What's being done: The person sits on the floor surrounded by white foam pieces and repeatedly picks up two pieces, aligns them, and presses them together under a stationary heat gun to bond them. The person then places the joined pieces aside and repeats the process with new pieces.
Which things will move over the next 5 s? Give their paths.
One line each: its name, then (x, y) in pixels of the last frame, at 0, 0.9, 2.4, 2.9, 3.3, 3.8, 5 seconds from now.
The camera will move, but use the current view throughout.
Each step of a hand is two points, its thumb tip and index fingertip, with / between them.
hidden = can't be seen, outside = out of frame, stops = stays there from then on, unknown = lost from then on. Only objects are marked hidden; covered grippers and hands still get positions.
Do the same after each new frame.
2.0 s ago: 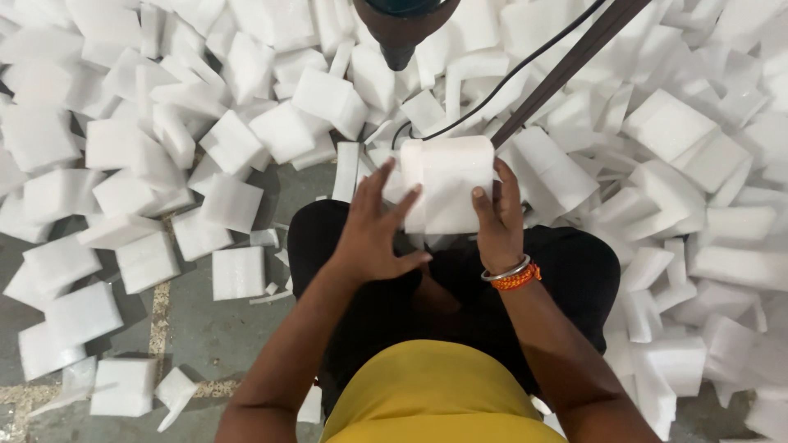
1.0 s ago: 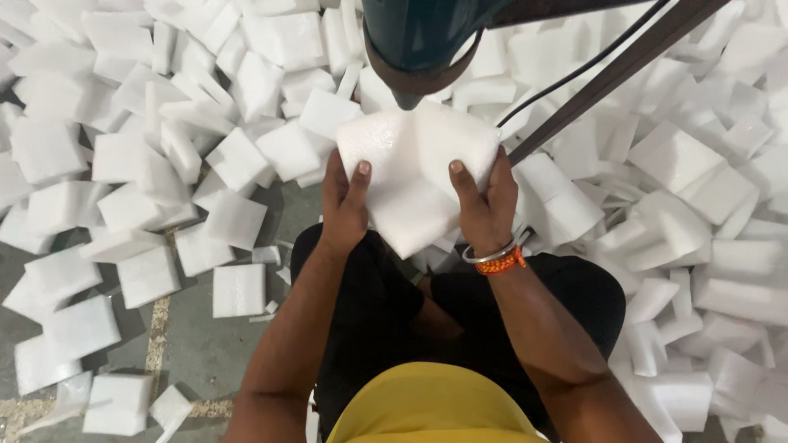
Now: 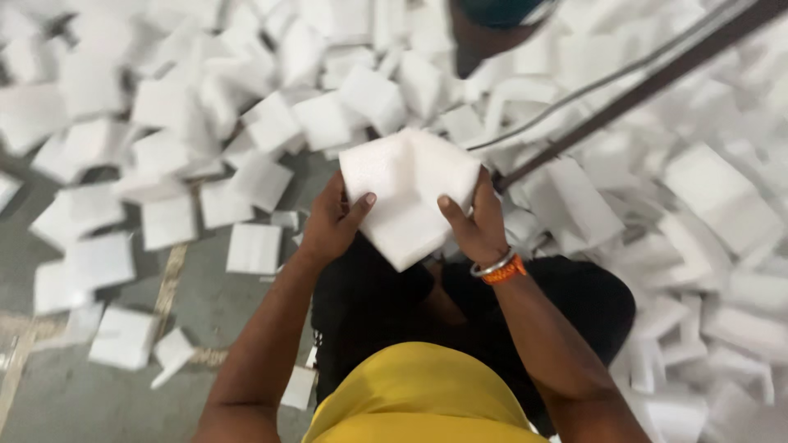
white L-shaped foam piece: hidden hidden (592, 224) (485, 238) (455, 213) (502, 240) (489, 252)
white L-shaped foam piece: hidden hidden (655, 247) (549, 243) (595, 225) hidden hidden
flat white foam square: (254, 249) (254, 249) (254, 249) (254, 249) (254, 249) (254, 249) (312, 248)
left hand: (366, 195)/(356, 170) (192, 319)/(181, 317) (456, 235)/(448, 220) (467, 287)/(463, 223) (430, 212)/(438, 202) (450, 233)/(450, 212) (321, 251)/(282, 247)
right hand: (444, 197)/(464, 158) outside/(337, 442) (650, 249)/(686, 243) (556, 253)/(574, 224) (570, 237)/(621, 216) (507, 254)/(520, 233) (498, 256)/(511, 227)

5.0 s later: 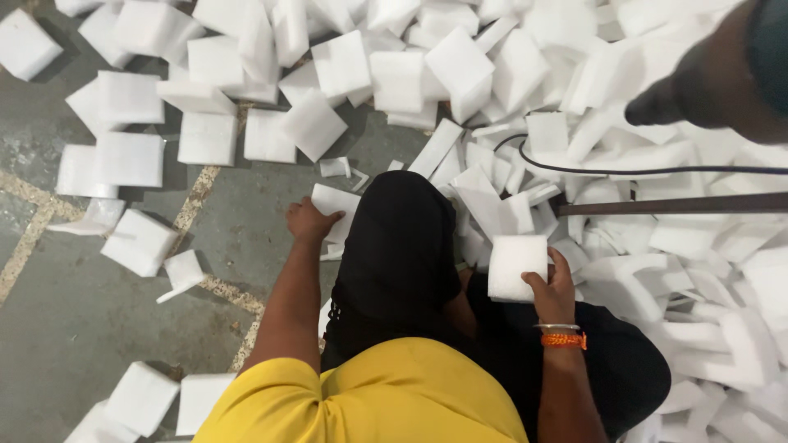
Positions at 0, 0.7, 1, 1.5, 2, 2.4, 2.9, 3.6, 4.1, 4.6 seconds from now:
white L-shaped foam piece: (517, 267) (559, 241) (561, 257) (579, 267) (566, 257) (574, 259) (575, 256) (593, 156) (624, 144) (573, 203)
flat white foam square: (335, 210) (520, 207) (522, 223) (521, 236) (516, 235) (536, 235) (538, 230) (585, 108) (593, 113) (543, 193)
left hand: (342, 215)/(304, 200) (501, 213)/(501, 174) (515, 230)/(511, 177) (516, 242)/(497, 176) (503, 227)/(498, 198) (532, 246)/(526, 189) (535, 235)/(526, 182) (583, 71)/(600, 59) (571, 76)/(588, 55) (529, 163)/(534, 136)
right hand: (526, 274)/(546, 248) (546, 260)/(620, 230) (553, 269)/(620, 237) (585, 274)/(626, 235) (563, 262)/(627, 240) (587, 266)/(627, 240) (594, 259)/(624, 233) (670, 116)/(668, 92) (671, 115)/(701, 83) (591, 191)/(632, 163)

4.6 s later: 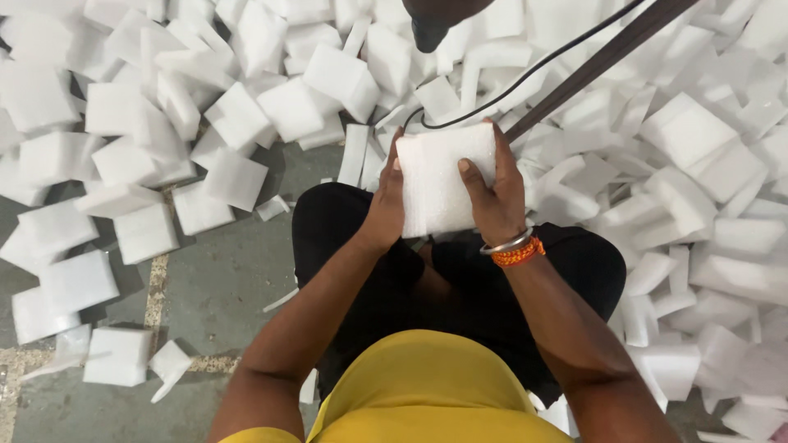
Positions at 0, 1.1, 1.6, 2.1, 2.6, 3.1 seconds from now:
white L-shaped foam piece: (456, 178) (460, 193) (454, 108) (457, 71) (456, 110) (458, 159)
flat white foam square: (411, 186) (413, 199) (407, 114) (413, 67) (410, 116) (419, 166)
left hand: (398, 160)/(401, 131) (421, 203)/(399, 152) (404, 105)/(407, 85) (392, 29)/(413, 18) (402, 108)/(395, 69) (409, 160)/(406, 123)
right hand: (462, 163)/(488, 122) (491, 180)/(492, 150) (489, 78)/(483, 67) outside (482, 82)/(495, 60) (474, 137)/(484, 115)

